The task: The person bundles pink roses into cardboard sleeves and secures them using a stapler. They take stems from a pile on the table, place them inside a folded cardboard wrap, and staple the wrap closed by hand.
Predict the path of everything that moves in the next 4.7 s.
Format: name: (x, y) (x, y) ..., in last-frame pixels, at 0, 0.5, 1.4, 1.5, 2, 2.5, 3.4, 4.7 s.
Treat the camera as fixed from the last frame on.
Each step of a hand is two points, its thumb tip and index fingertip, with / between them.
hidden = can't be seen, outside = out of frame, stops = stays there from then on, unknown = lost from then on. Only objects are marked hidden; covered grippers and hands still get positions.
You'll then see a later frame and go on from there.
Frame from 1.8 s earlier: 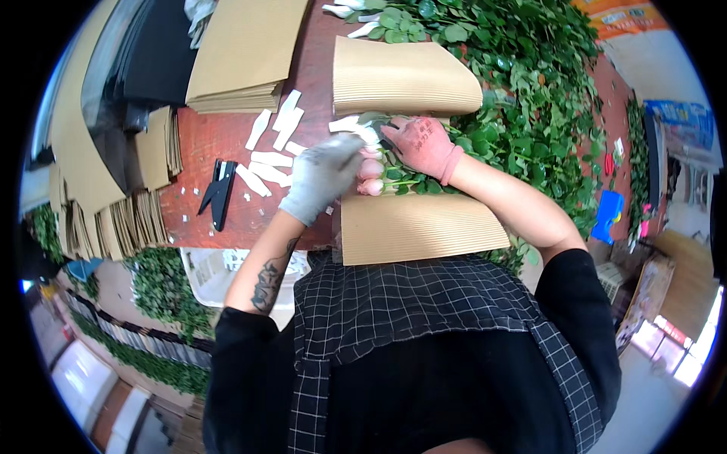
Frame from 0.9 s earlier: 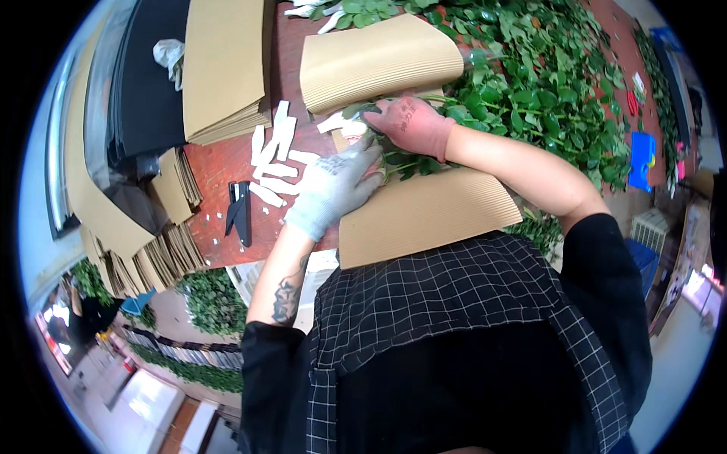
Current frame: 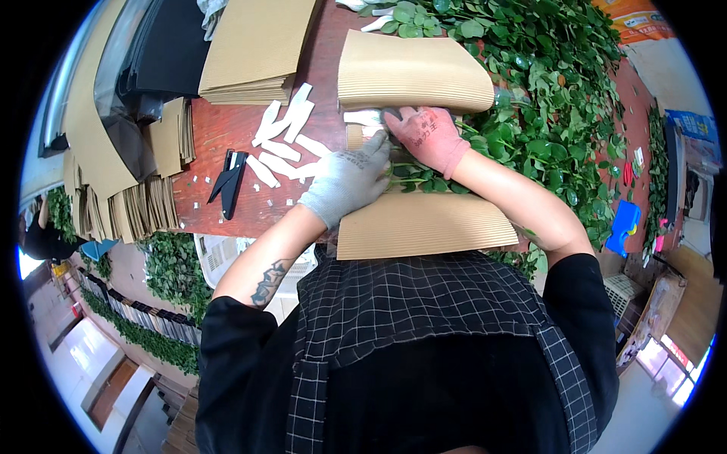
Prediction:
bunch of pink roses: (418, 173) (420, 172) (413, 167) (415, 168) (412, 171) (409, 167) (405, 171) (427, 159)
left hand: (386, 178)/(383, 142) (389, 178)/(386, 143) (349, 124)/(339, 121) (355, 119)/(344, 119) (339, 113)/(333, 118) (339, 155)/(340, 133) (377, 179)/(380, 152) (385, 182)/(399, 130)
right hand: (401, 125)/(395, 116) (405, 128)/(396, 116) (401, 129)/(395, 121) (402, 130)/(395, 121) (395, 130)/(386, 119) (391, 130)/(391, 122) (396, 140)/(392, 120) (540, 159)/(550, 123)

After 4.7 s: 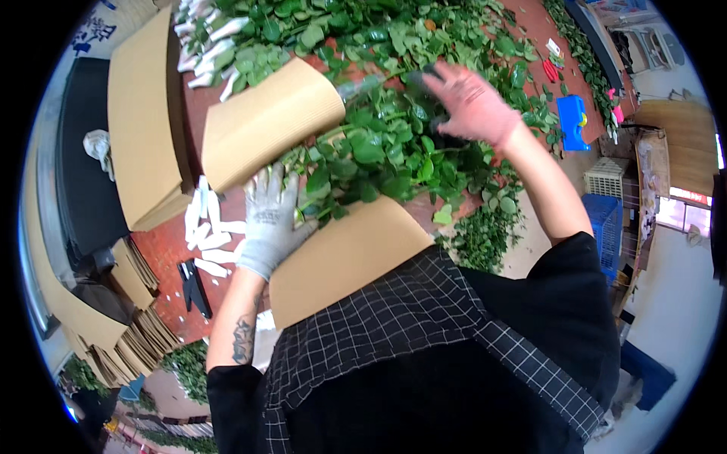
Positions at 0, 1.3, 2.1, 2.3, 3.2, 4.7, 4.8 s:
bunch of pink roses: (332, 182) (339, 171) (316, 180) (314, 161) (318, 163) hidden hidden
left hand: (308, 223)/(292, 173) (303, 223)/(288, 171) (303, 218)/(294, 182) (239, 221)/(239, 206) (286, 235)/(296, 218) (270, 250)/(239, 200) (285, 273)/(277, 235)
right hand: (437, 115)/(425, 75) (440, 147)/(435, 121) (353, 204)/(327, 189) (326, 209)/(330, 195) (320, 203)/(312, 196) (480, 112)/(433, 139) (363, 189)/(347, 206)

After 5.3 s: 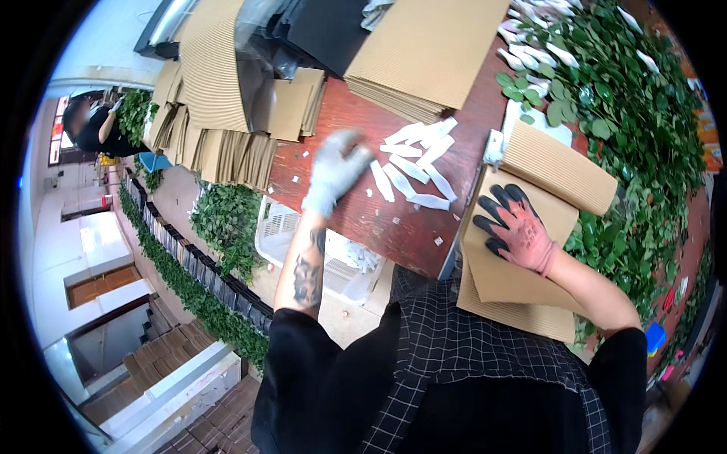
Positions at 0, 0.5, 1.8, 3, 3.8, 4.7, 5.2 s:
corrugated cardboard wrap: (557, 170) (557, 170) (511, 279) (525, 225) (536, 210) (543, 209) (532, 210)
large brown cardboard sheet: (523, 247) (520, 250) (504, 208) stops
small cardboard piece: (295, 104) (293, 97) (530, 223) (528, 219) (552, 232) stops
left hand: (368, 151)/(362, 133) (308, 122)/(267, 103) (483, 281)/(500, 253) (488, 267)/(484, 251) (490, 275)/(497, 244) (499, 237)/(509, 219) (485, 234)/(491, 217)
right hand: (492, 246)/(479, 222) (491, 251)/(474, 222) (535, 213)/(535, 220) (515, 216)/(522, 228) (585, 56)/(585, 44) (653, 66)/(643, 49) (647, 64)/(652, 45)

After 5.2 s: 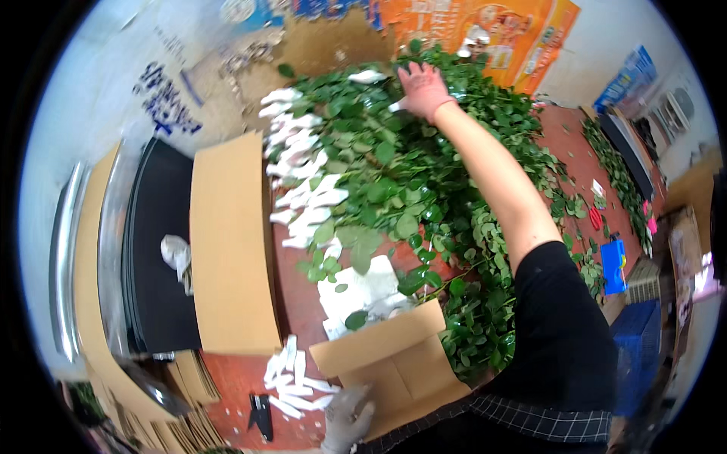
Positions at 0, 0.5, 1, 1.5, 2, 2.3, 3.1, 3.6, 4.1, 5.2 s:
pair of netted roses: (418, 96) (437, 93) (594, 64) (427, 63) (427, 63) (427, 63) hidden hidden hidden hidden
bunch of netted roses: hidden hidden hidden (338, 107) (338, 109) (348, 103) (353, 145) stops
small bunch of netted roses: hidden hidden hidden hidden hidden hidden (497, 180) (496, 207) (498, 192) (440, 203)
left hand: (371, 406)/(367, 389) (359, 402)/(354, 385) (361, 397)/(358, 381) (269, 388)/(273, 373) (292, 389)/(295, 382) (298, 391)/(299, 378) (281, 397)/(281, 378) (288, 395)/(286, 375) (293, 389)/(290, 373) (357, 269)/(337, 253)
right hand: (405, 99)/(399, 70) (420, 94)/(410, 85) (625, 32)/(626, 29) (357, 78)/(343, 59) (340, 110)/(331, 94) (358, 99)/(339, 86) (460, 240)/(445, 230) (486, 205)/(477, 190) (474, 191)/(467, 168) (420, 217)/(408, 194)

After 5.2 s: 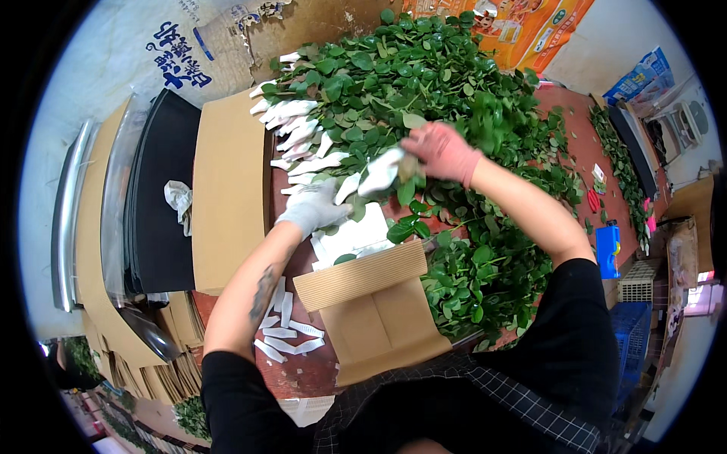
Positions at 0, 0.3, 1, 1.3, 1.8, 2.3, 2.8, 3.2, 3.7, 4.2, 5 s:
small bunch of netted roses: (437, 153) (439, 185) (645, 108) (620, 18) hidden hidden hidden hidden hidden hidden hidden
large bunch of netted roses: hidden hidden hidden hidden (383, 141) (376, 145) (427, 67) (488, 45) (479, 51) (511, 82) (539, 93)
left hand: (354, 211)/(336, 197) (352, 193)/(339, 182) (297, 80)/(288, 70) (280, 97)/(269, 93) (261, 132)/(253, 120) (253, 166)/(242, 159) (249, 143)/(242, 130) (458, 112)/(457, 91) (506, 70)/(499, 63) (469, 59)/(457, 43) (528, 74)/(517, 26)
right hand: (418, 168)/(408, 145) (421, 184)/(415, 173) (671, 95)/(679, 90) unknown

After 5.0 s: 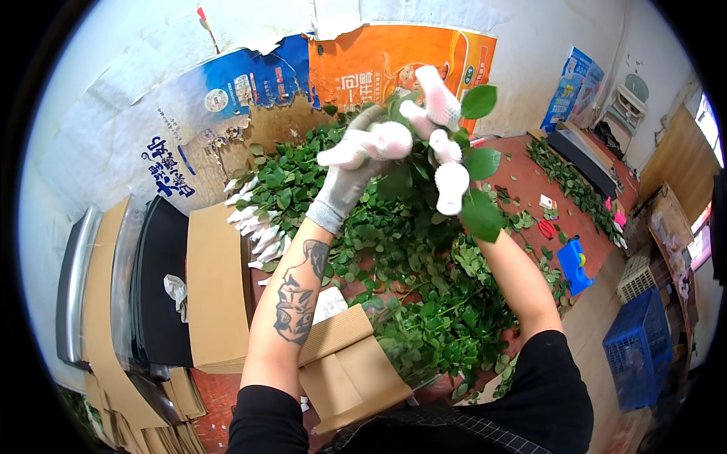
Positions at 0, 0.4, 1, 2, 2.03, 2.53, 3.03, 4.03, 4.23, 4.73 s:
large bunch of netted roses: (420, 165) (407, 167) (436, 169) (625, 167) (620, 168) (407, 344) (371, 367) (362, 371) (367, 369) (371, 368)
left hand: (392, 158)/(384, 122) (372, 150)/(377, 138) (341, 146)/(352, 140) (266, 270)/(269, 275) (266, 271)/(268, 275) (268, 424)/(267, 421) (310, 406)/(306, 390) (321, 398)/(309, 388) (338, 398)/(334, 387) (346, 388)/(345, 378)
right hand: (428, 174)/(430, 139) (416, 187)/(408, 156) (434, 177)/(429, 154) (646, 136)/(651, 124) (640, 137)/(645, 122) (438, 327)/(409, 313) (406, 368)/(380, 339) (384, 388)/(377, 379) (383, 381)/(375, 375) (392, 373)/(393, 364)

